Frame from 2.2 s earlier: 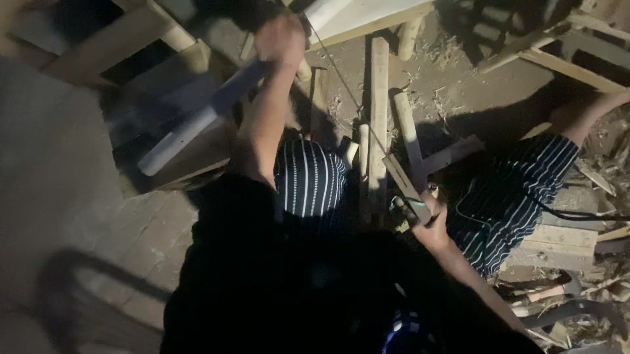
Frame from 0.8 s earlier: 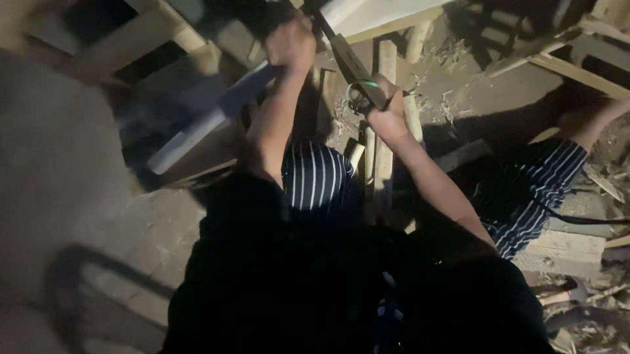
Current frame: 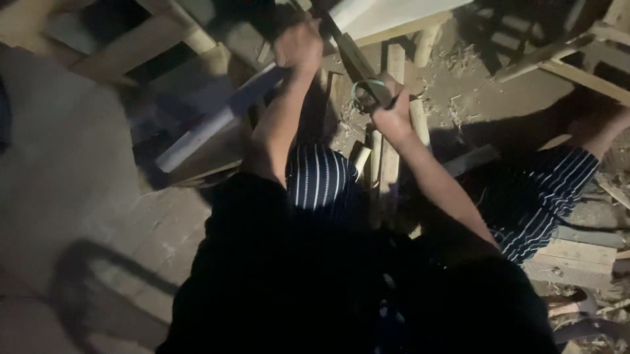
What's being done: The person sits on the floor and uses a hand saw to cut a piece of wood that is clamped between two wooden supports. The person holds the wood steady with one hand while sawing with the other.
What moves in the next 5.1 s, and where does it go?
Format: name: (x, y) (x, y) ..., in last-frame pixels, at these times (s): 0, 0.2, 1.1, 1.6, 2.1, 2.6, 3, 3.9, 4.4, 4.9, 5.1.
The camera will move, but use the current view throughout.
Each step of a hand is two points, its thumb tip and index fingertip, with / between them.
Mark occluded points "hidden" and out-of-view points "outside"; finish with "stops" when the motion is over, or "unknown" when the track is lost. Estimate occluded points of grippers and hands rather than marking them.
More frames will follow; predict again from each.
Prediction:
wooden frame hand saw: (345, 43) (357, 74) (355, 78) (362, 87) (364, 77) (360, 74) (356, 73) (382, 119) (348, 67) (377, 103) (351, 68)
left hand: (315, 19)/(309, 40) (308, 22)/(310, 37) (308, 23)/(309, 42) (285, 32)/(284, 28) (329, 82)/(321, 61) (335, 19)/outside (310, 24)/(307, 38) (310, 25)/(311, 47) (305, 29)/(309, 52) (309, 26)/(308, 48) (307, 25)/(306, 43)
right hand: (383, 84)/(387, 85) (374, 132)/(384, 118) (370, 131)/(380, 134) (374, 133)/(377, 132) (376, 126)/(384, 121) (376, 125)/(390, 124) (374, 126)/(381, 126) (413, 185)/(412, 179) (365, 121)/(368, 117) (402, 167)/(399, 148) (371, 117)/(367, 109)

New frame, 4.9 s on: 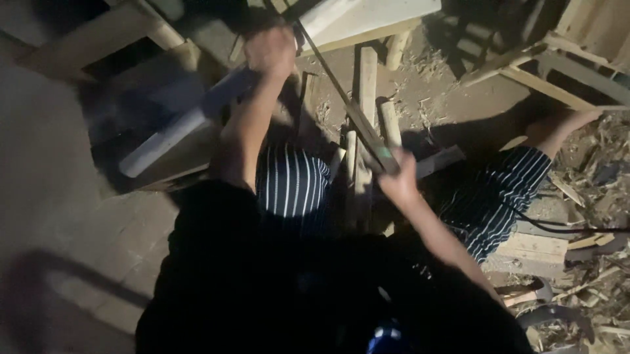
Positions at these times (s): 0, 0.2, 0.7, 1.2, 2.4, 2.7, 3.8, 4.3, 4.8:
wooden frame hand saw: (349, 104) (322, 68) (359, 134) (338, 92) (364, 143) (328, 65) (329, 79) (369, 141) (332, 50)
right hand: (373, 168)/(370, 149) (343, 118)/(339, 110) (384, 196)/(384, 194) (360, 150)/(359, 138) (388, 205)/(399, 214) (350, 120)/(352, 123) (341, 126)/(347, 128) (394, 204)/(393, 202) (355, 96)/(360, 90)

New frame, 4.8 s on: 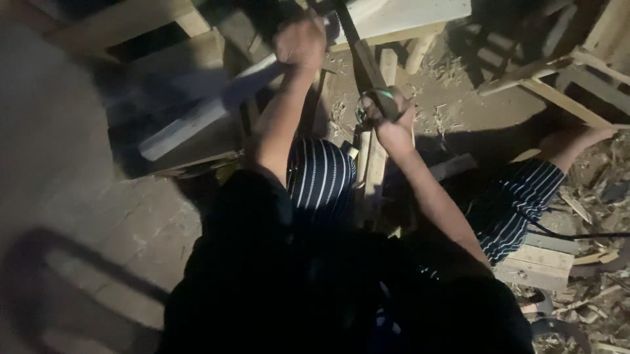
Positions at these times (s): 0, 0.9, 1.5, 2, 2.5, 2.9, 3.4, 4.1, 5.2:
wooden frame hand saw: (359, 47) (370, 85) (372, 90) (384, 114) (362, 68) (385, 116) (372, 90) (352, 58) (386, 123)
right hand: (378, 96)/(384, 90) (386, 145)/(400, 152) (388, 145)/(393, 148) (401, 173)/(407, 172) (408, 118)/(406, 128) (406, 174)/(410, 174) (385, 145)/(389, 141) (366, 108)/(378, 105) (401, 180)/(406, 181)

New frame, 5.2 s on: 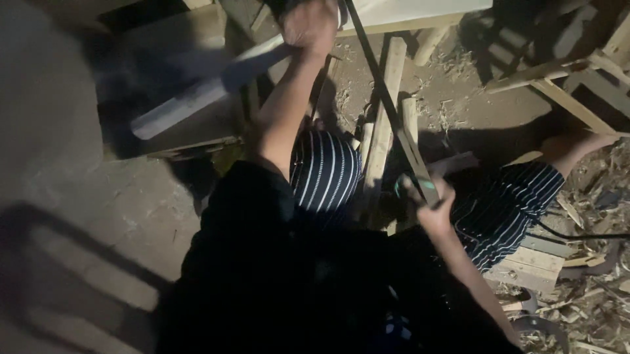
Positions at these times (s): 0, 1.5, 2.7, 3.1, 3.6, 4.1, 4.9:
wooden frame hand saw: (394, 120) (390, 51) (387, 98) (384, 102) (390, 107) (381, 65) (366, 52)
left hand: (324, 2)/(325, 19) (314, 8)/(307, 7) outside/(318, 23) outside/(315, 18) outside/(323, 28) stops
right hand: (406, 180)/(411, 181) (395, 112)/(411, 117) (398, 161)/(409, 163) (397, 165)/(406, 162) (401, 165)/(411, 166) (387, 124)/(393, 120) (401, 102)/(405, 112)

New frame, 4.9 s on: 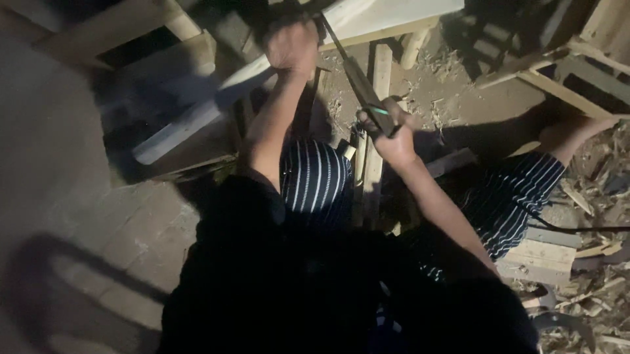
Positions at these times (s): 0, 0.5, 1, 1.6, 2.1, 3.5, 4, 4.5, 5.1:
wooden frame hand saw: (349, 63) (388, 130) (357, 65) (352, 66) (387, 139) (349, 61) (435, 107) (417, 132) (414, 124)
long pale wooden pole: (254, 75) (256, 73) (258, 70) (254, 74) (255, 71) (253, 71) (255, 74) (259, 69) (259, 60)
left hand: (306, 21)/(306, 44) (311, 17)/(309, 43) (311, 18)/(308, 40) (309, 20)/(308, 40) (307, 19)/(309, 40) (305, 13)/(301, 35) (315, 16)/(305, 39) (312, 52)/(309, 21) (316, 18)/(303, 25)
right hand: (388, 107)/(392, 116) (413, 186)/(416, 187) (387, 121)/(384, 113) (363, 120)/(371, 110) (406, 199)/(411, 200) (363, 116)/(365, 106) (444, 184)/(456, 174) (434, 204)/(448, 216) (423, 193)/(436, 204)

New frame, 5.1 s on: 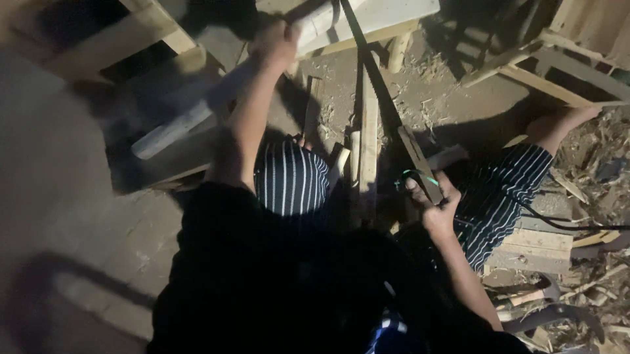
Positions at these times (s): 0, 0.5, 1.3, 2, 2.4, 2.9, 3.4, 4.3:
wooden frame hand saw: (396, 118) (380, 102) (364, 105) (359, 90) (344, 81) (357, 96) (344, 65) (353, 80)
left hand: (299, 29)/(288, 36) (292, 25)/(290, 53) (290, 25)/(288, 48) (301, 26)/(298, 38) (289, 28)/(295, 38) (300, 23)/(295, 34) (301, 22)/(302, 46) (296, 21)/(298, 39)
right hand: (410, 183)/(424, 193) (397, 163)/(416, 174) (384, 158)/(402, 168) (378, 140)/(386, 147) (358, 132)/(365, 131) (372, 145)/(390, 155) (357, 111)/(376, 122) (375, 130)/(378, 132)

